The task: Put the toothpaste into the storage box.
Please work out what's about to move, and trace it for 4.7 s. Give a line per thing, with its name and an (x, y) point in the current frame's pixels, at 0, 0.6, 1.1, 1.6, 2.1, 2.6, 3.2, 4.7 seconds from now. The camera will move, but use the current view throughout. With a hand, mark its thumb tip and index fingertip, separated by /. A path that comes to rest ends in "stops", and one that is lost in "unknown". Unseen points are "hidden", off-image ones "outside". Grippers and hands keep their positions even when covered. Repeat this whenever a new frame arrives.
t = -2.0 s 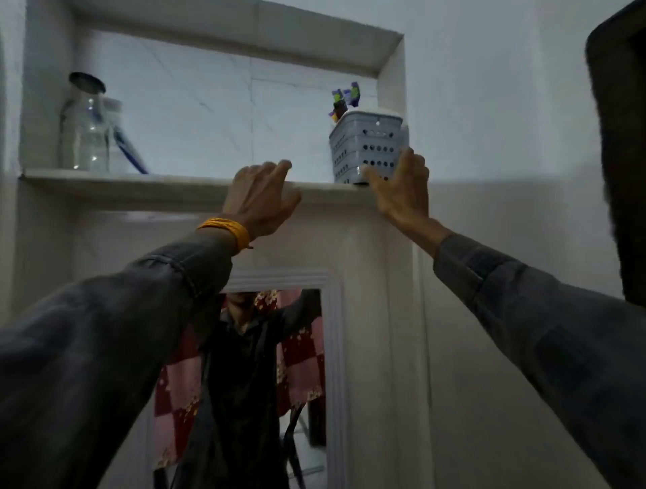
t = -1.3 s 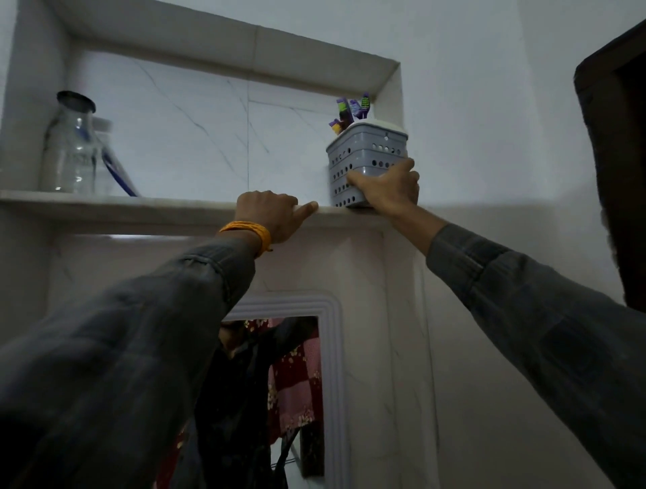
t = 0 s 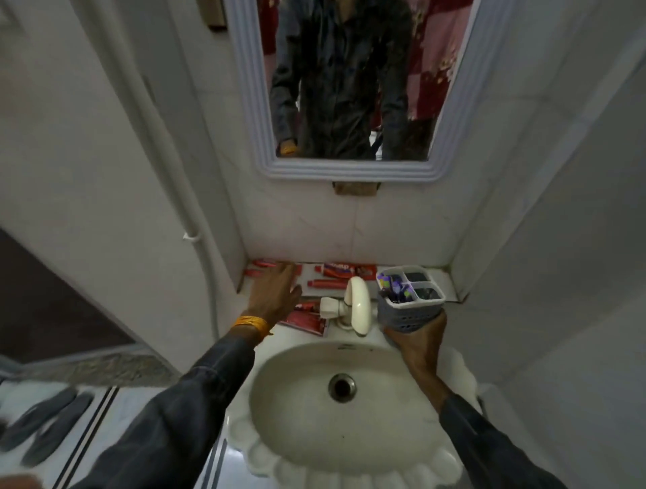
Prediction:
wide red toothpaste tube with white cap: (304, 322) (310, 323) (328, 227) (390, 281) (390, 288) stops
small red toothpaste tube: (308, 305) (308, 305) (308, 305) (308, 305) (308, 305) (310, 302) (377, 245) hidden
left hand: (299, 285)/(294, 270) (297, 335)/(299, 312) (344, 234)/(338, 226) (384, 270)/(386, 271) (363, 263)/(364, 264) (299, 317)/(298, 302) (384, 270)/(381, 259) (350, 263)/(344, 264)
right hand: (376, 328)/(425, 307) (374, 324)/(425, 299) (374, 325)/(423, 300) (376, 333)/(423, 308) (379, 338)/(423, 310) stops

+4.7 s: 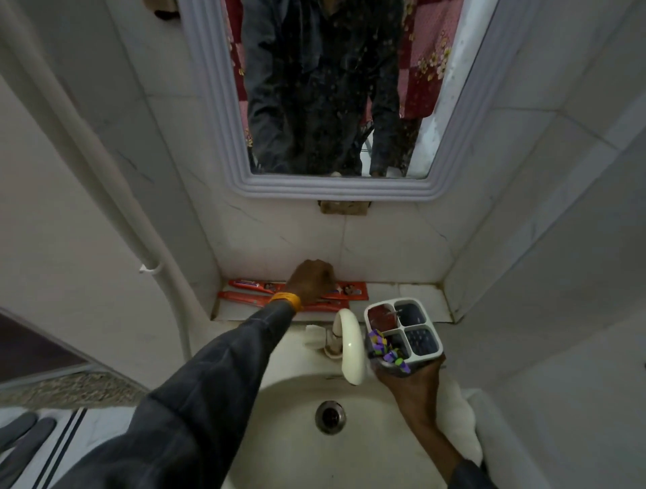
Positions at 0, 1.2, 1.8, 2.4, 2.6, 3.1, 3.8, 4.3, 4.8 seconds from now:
large red Closeup toothpaste tube: (343, 290) (432, 295) (424, 320) (419, 318) (419, 319) (420, 319) (407, 315) (404, 313) (413, 309)
slim red toothpaste tube: (325, 305) (325, 305) (325, 305) (334, 285) (360, 269) (417, 317) hidden hidden hidden
slim orange-red toothpaste tube: (245, 298) (245, 298) (245, 298) (245, 298) (245, 298) (245, 298) (235, 296) (285, 270) (418, 308)
left hand: (337, 287)/(331, 287) (413, 303)/(405, 295) (384, 275)/(377, 291) (331, 303)/(323, 288) (366, 285)/(355, 273) (411, 302)/(402, 303) (280, 288)/(281, 282) (296, 289)/(290, 277) (422, 326)/(418, 314)
right hand: (371, 374)/(415, 338) (375, 374)/(415, 334) (373, 375)/(413, 337) (373, 375)/(412, 335) (371, 376)/(412, 340) (371, 372)/(416, 334) (374, 374)/(403, 333) (370, 378)/(411, 341) (370, 371)/(404, 335)

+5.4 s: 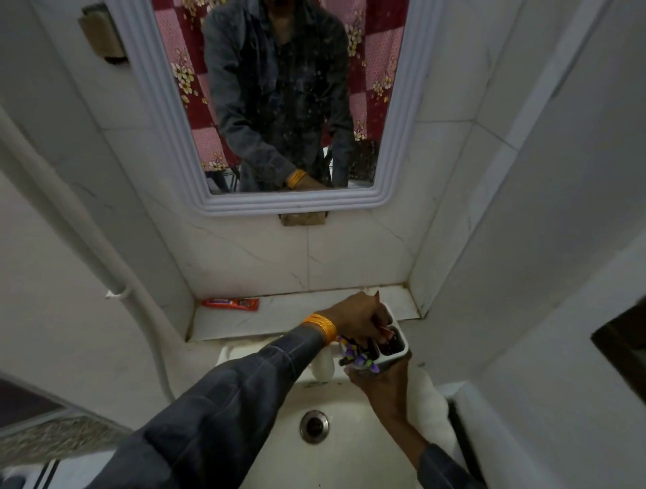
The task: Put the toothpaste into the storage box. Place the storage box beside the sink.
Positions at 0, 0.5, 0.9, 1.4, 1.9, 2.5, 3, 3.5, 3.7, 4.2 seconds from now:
grey storage box with toothbrushes: (378, 344) (381, 345) (378, 342) (374, 338) (374, 339) (378, 348) (378, 346) (378, 343) (384, 326) (397, 283)
wide red toothpaste tube with white cap: hidden hidden hidden (356, 328) (357, 328) hidden hidden hidden (366, 312) (381, 266)
large red Closeup toothpaste tube: (378, 299) (378, 299) (377, 304) (376, 311) (376, 311) hidden hidden (383, 300) (386, 298) (401, 256)
slim orange-red toothpaste tube: (387, 333) (389, 338) (387, 340) (384, 342) (385, 342) (389, 346) (395, 340) (402, 332) (404, 329) (414, 279)
small red printed toothpaste tube: (231, 302) (231, 302) (231, 302) (230, 302) (267, 281) (385, 321) (388, 329) (392, 338) hidden hidden

